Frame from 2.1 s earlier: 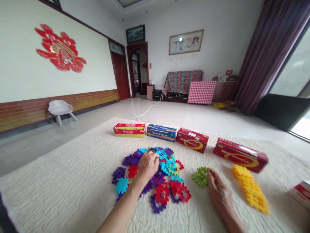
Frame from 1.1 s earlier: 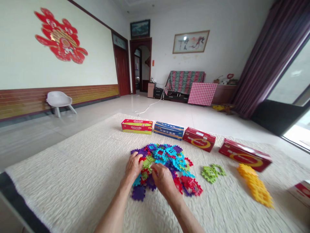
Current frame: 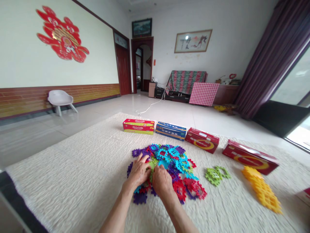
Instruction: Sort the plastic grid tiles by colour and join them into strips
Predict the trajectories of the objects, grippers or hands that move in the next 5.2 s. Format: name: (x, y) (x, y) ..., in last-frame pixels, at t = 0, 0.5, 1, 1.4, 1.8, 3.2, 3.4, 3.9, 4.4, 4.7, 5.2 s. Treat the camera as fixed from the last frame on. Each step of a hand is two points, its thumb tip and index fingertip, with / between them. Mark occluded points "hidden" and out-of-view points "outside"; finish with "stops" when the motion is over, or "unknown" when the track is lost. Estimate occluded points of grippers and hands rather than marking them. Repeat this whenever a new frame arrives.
green grid tile: (153, 166) (154, 166) (162, 169) (199, 173) (222, 175) (231, 188) stops
green grid tile: hidden hidden hidden hidden hidden (164, 160) (165, 162) (189, 167) (222, 174) hidden hidden
green grid tile: hidden hidden hidden hidden hidden (179, 169) (177, 165) (191, 168) (224, 176) hidden hidden
left hand: (149, 169)/(151, 170) (152, 172)/(152, 160) (161, 173)/(161, 163) (182, 178)/(184, 167) (155, 160)/(157, 162) (160, 153)/(162, 157) (161, 154)/(163, 158) (177, 164)/(178, 165) (172, 169)/(172, 166) (162, 166)/(165, 165) (157, 158)/(159, 160)
right hand: (157, 172)/(155, 171) (167, 168)/(164, 168) (170, 166)/(167, 168) (205, 169)/(201, 167) (228, 172)/(227, 169) (179, 169)/(180, 168) (180, 169)/(179, 165) (191, 170)/(192, 163) (226, 175)/(225, 167) (198, 166)/(193, 162) (171, 161)/(169, 160)

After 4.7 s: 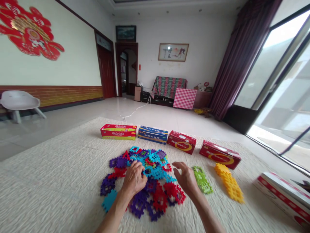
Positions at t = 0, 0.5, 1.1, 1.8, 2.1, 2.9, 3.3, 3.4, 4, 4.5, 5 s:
green grid tile: hidden (145, 171) (145, 164) (147, 161) (157, 158) (196, 170) hidden hidden hidden hidden hidden
green open frame tile: hidden hidden hidden hidden hidden (163, 159) (163, 159) (163, 159) (160, 156) (163, 154) (181, 157)
left hand: (142, 174)/(145, 172) (137, 166)/(139, 167) (137, 168)/(140, 170) (136, 167)/(140, 167) (137, 167)/(141, 166) (155, 158)/(160, 149) (149, 164)/(154, 158) (148, 169)/(153, 163) (151, 172)/(153, 165) stops
right hand: (176, 168)/(172, 165) (152, 167)/(150, 166) (152, 167)/(149, 166) (152, 164)/(150, 164) (165, 162)/(162, 164) (202, 169)/(197, 164) (188, 162)/(184, 159) (179, 161)/(176, 160) (162, 157)/(163, 157) (164, 155)/(164, 152) (184, 155)/(184, 151)

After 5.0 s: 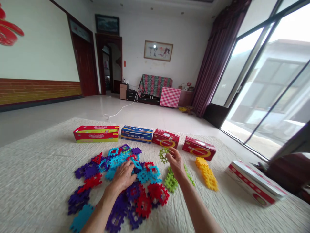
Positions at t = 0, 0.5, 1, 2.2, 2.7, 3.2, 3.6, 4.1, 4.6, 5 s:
green open frame tile: (164, 155) (178, 162) (171, 160) stops
green grid tile: hidden hidden hidden (124, 148) (124, 148) (124, 148) (124, 150) (124, 149) (123, 148) (134, 155)
left hand: (134, 174)/(135, 169) (134, 174)/(135, 167) (134, 174)/(135, 170) (124, 164)/(126, 168) (125, 163)/(128, 165) (119, 164)/(122, 158) stops
right hand: (167, 153)/(168, 149) (182, 160)/(180, 158) (173, 167)/(169, 162) (160, 199)/(151, 183) (153, 181)/(148, 176) (131, 152)/(128, 146) (129, 150)/(128, 145) (130, 150)/(126, 148) (131, 149)/(127, 147) (142, 154)/(135, 151)

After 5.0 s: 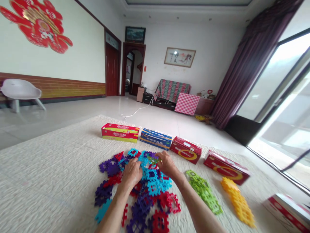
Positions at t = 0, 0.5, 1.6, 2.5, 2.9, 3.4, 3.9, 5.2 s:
green grid tile: (155, 161) (191, 196) hidden hidden hidden hidden hidden hidden
bunch of green tiles: hidden (206, 198) (210, 197) (210, 198) (212, 198) (216, 202) (218, 204) (222, 206)
left hand: (139, 167)/(142, 163) (171, 186)/(176, 182) (196, 203)/(197, 184) (198, 201)/(197, 182) (195, 205)/(198, 186) (198, 205)/(199, 184) (200, 205)/(204, 186) (203, 191)/(204, 186)
right hand: (162, 162)/(155, 156) (200, 201)/(191, 192) (213, 210)/(210, 192) (211, 210)/(208, 191) (213, 214)/(211, 193) (216, 217)/(211, 192) (217, 216)/(213, 193) (213, 204)/(210, 190)

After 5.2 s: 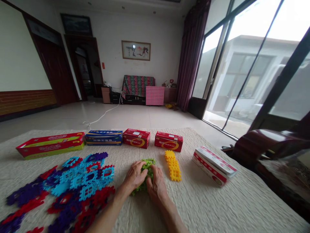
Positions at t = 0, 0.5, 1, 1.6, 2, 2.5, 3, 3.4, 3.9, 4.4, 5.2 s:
green open frame tile: (149, 162) (149, 162) (145, 161) (146, 156) (142, 153) stops
bunch of green tiles: (145, 176) (141, 179) (141, 178) (139, 178) (140, 179) (133, 182) stops
green open frame tile: hidden hidden hidden (139, 163) (139, 164) (142, 164) (142, 164) (150, 156) stops
left hand: (144, 169)/(147, 164) (141, 167)/(142, 169) (140, 167)/(142, 163) (139, 167)/(140, 160) (136, 166)/(139, 159) (136, 167)/(141, 161) (135, 167)/(141, 160) (132, 163)/(135, 157) (129, 162)/(132, 158) (123, 161)/(128, 157) (135, 163)/(140, 160)
right hand: (150, 177)/(149, 166) (151, 176)/(149, 171) (155, 168)/(148, 160) (158, 161)/(149, 155) (150, 167)/(146, 168) (148, 168)/(140, 160) unknown

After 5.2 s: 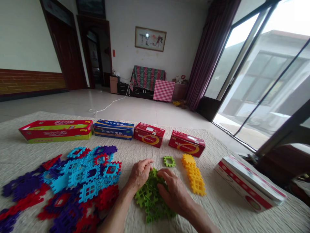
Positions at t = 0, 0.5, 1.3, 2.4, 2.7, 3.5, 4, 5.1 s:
green open frame tile: (159, 180) (167, 166) (170, 161) (170, 161) (170, 161) (170, 161) (170, 161) hidden
green window grid tile: (171, 201) (171, 201) (171, 201) (171, 201) (166, 197) (169, 188) (170, 188) (171, 159)
right hand: (162, 186)/(156, 177) (173, 168)/(168, 170) (179, 187)/(172, 179) (169, 223)/(157, 180) (169, 214)/(157, 179) (172, 206)/(164, 171) (178, 201)/(165, 177) (176, 164)/(167, 152)

